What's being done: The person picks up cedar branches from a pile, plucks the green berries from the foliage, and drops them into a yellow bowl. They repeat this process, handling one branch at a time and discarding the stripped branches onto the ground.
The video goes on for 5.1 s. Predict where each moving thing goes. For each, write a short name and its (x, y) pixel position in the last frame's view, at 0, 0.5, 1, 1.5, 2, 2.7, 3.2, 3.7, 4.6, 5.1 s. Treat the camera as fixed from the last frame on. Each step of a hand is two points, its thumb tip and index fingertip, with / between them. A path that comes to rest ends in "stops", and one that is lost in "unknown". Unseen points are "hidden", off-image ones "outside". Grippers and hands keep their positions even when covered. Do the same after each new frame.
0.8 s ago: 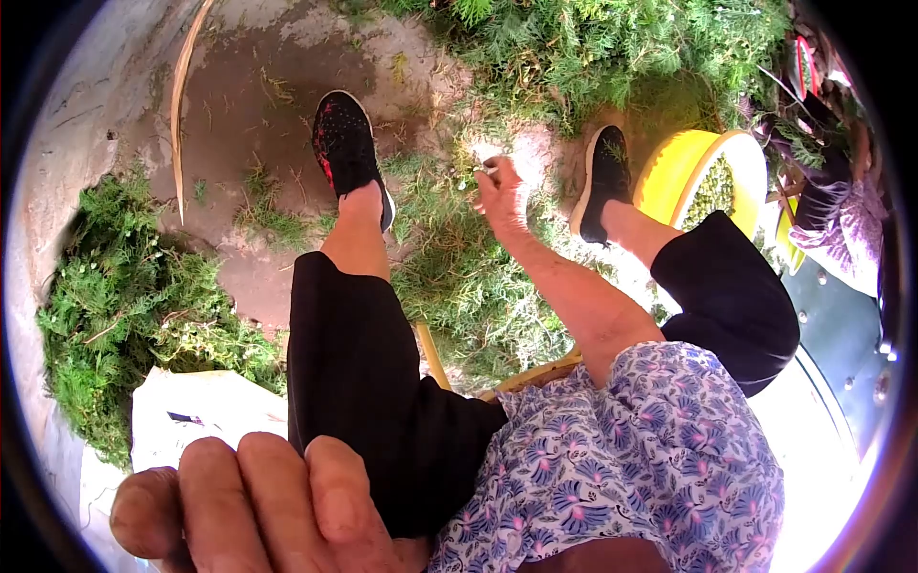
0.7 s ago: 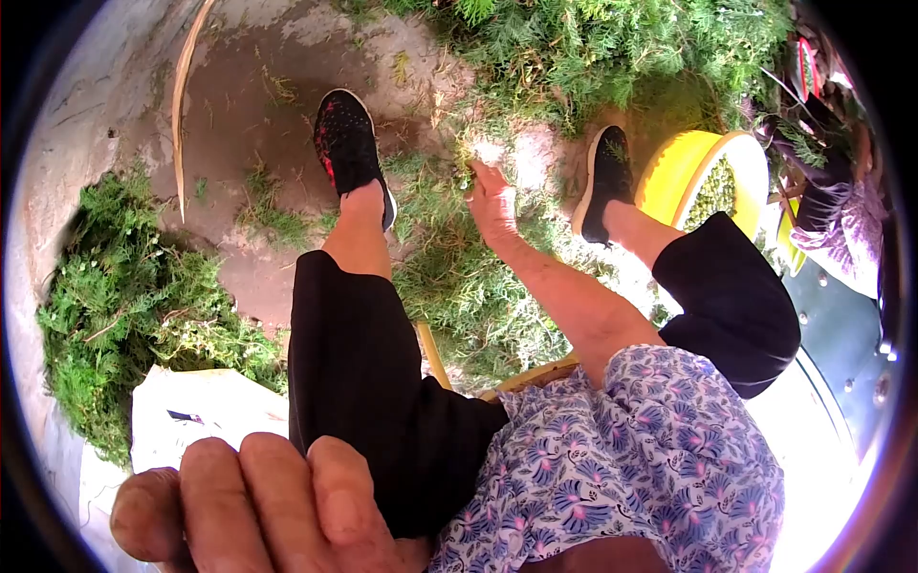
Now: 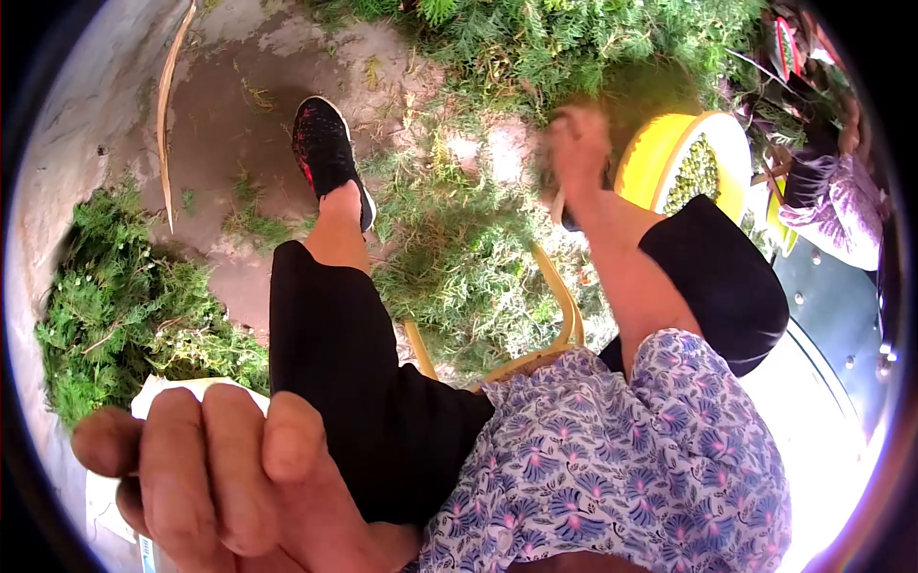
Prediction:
heap of stripped cedar scraps: (452, 236) (452, 236) (432, 249) (452, 291) (466, 287) stops
clump of cedar sprigs with green berries: hidden hidden hidden hidden (484, 94) (436, 116) (409, 126) (407, 130) (429, 135) (429, 135)
left hand: (169, 525)/(118, 407) (148, 523)/(82, 373) (128, 483)/(100, 415) outside/(101, 422) (141, 513)/(73, 423) (138, 495)/(103, 463) (143, 492)/(99, 436) (128, 466)/(123, 460) (33, 340)/(45, 273) (188, 153)/(273, 106)
right hand: (564, 125)/(562, 111) (529, 141)/(533, 114) (436, 214)/(434, 206) (424, 289)/(413, 247) (479, 136)/(479, 118) (449, 108)/(466, 75) (429, 102)/(446, 66) (426, 124)/(435, 90) (475, 236)/(477, 219) (494, 248)/(492, 233)

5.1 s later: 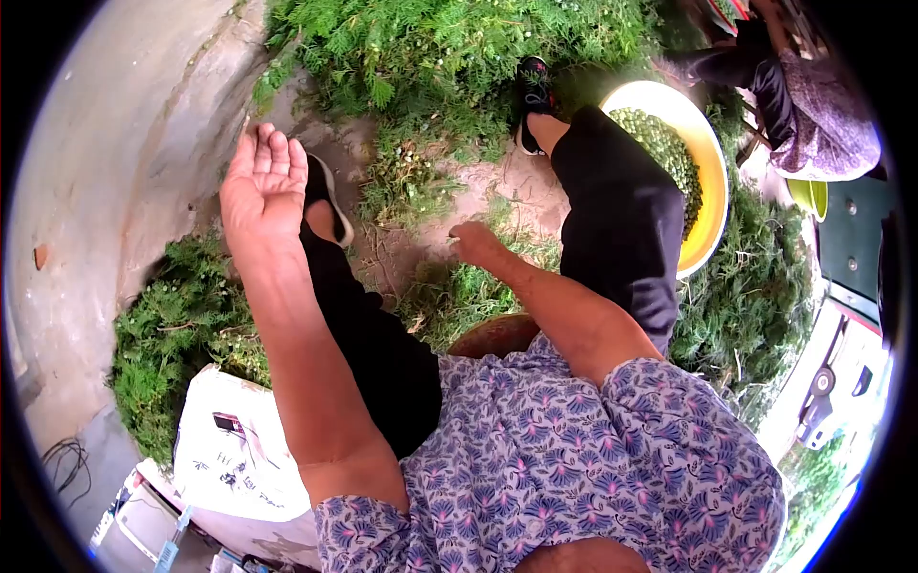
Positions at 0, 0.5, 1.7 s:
left hand: (246, 139)/(259, 133) (281, 119)/(293, 113) (307, 104)/(317, 99)
right hand: (452, 247)/(453, 238) (478, 171)/(479, 159) (472, 140)/(471, 138)

